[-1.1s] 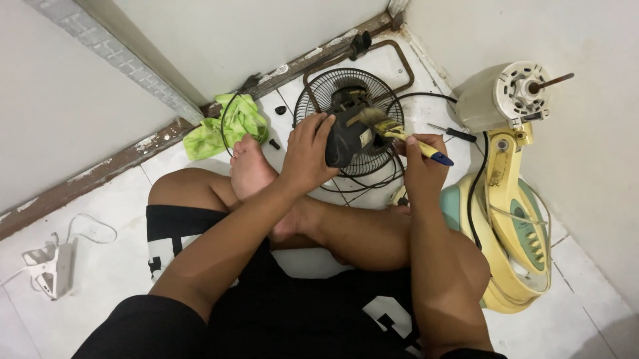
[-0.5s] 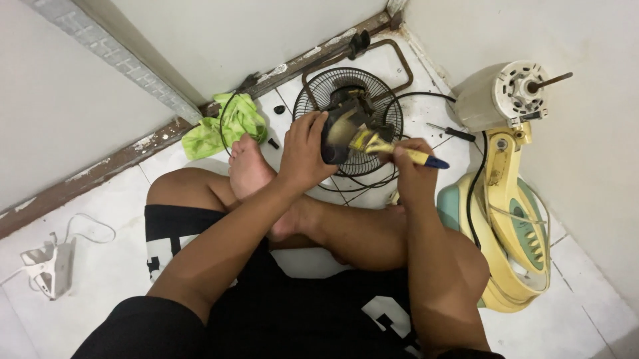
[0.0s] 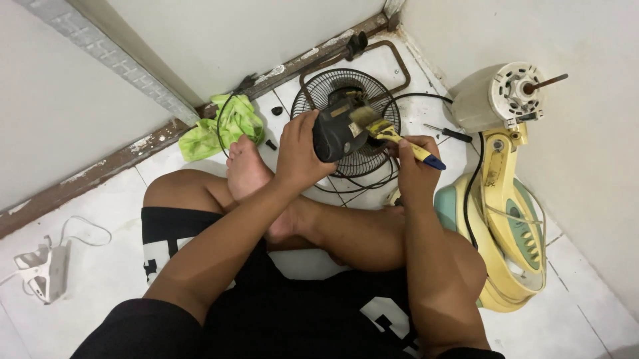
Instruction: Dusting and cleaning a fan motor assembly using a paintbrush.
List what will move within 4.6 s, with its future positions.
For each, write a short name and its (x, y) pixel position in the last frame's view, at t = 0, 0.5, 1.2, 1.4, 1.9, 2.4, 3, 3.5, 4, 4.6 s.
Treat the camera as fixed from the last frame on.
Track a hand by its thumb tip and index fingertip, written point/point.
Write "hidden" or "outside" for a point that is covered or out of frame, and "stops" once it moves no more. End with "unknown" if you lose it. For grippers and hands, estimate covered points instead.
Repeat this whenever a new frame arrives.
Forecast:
black plastic motor cover: (336, 134) (334, 130) (333, 129) (331, 127) (326, 124) (327, 124) (328, 120) stops
yellow paintbrush with blue tip: (397, 140) (386, 144) (367, 161) (370, 160) (399, 144) (366, 149) (389, 142) (395, 142) (377, 151) (376, 147)
left hand: (332, 156)/(318, 107) (331, 159)/(314, 108) (332, 158)/(312, 108) (330, 156)/(306, 106) (333, 149)/(300, 103) (334, 150)/(305, 104) (331, 142)/(294, 102) (332, 141)/(295, 102) (331, 144)/(300, 100) (329, 135)/(292, 104)
right hand: (401, 141)/(399, 141) (388, 151)/(392, 149) (373, 165)/(375, 161) (377, 166)/(380, 163) (407, 149)/(406, 145) (368, 163)/(370, 154) (391, 151)/(396, 143) (395, 151)/(399, 144) (390, 155)/(388, 150) (389, 154)/(389, 146)

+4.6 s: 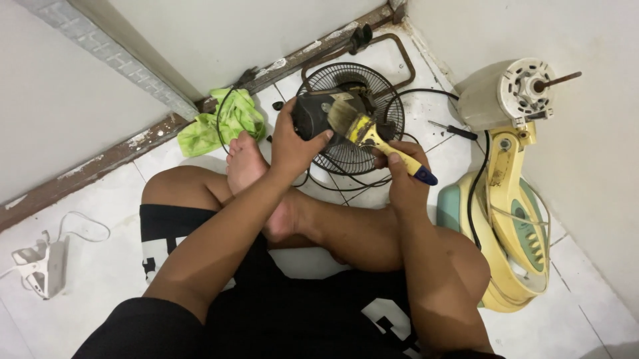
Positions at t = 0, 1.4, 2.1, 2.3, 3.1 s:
yellow paintbrush with blue tip: (379, 145) (392, 144) (376, 147) (371, 154) (368, 153)
left hand: (332, 132)/(295, 100) (327, 119)/(292, 97) (319, 116)/(293, 101) (311, 114)/(286, 102) (304, 116)/(286, 103)
right hand: (393, 153)/(392, 144) (392, 164)/(395, 145) (375, 166)/(378, 149) (375, 171)/(373, 159) (371, 174)/(372, 156)

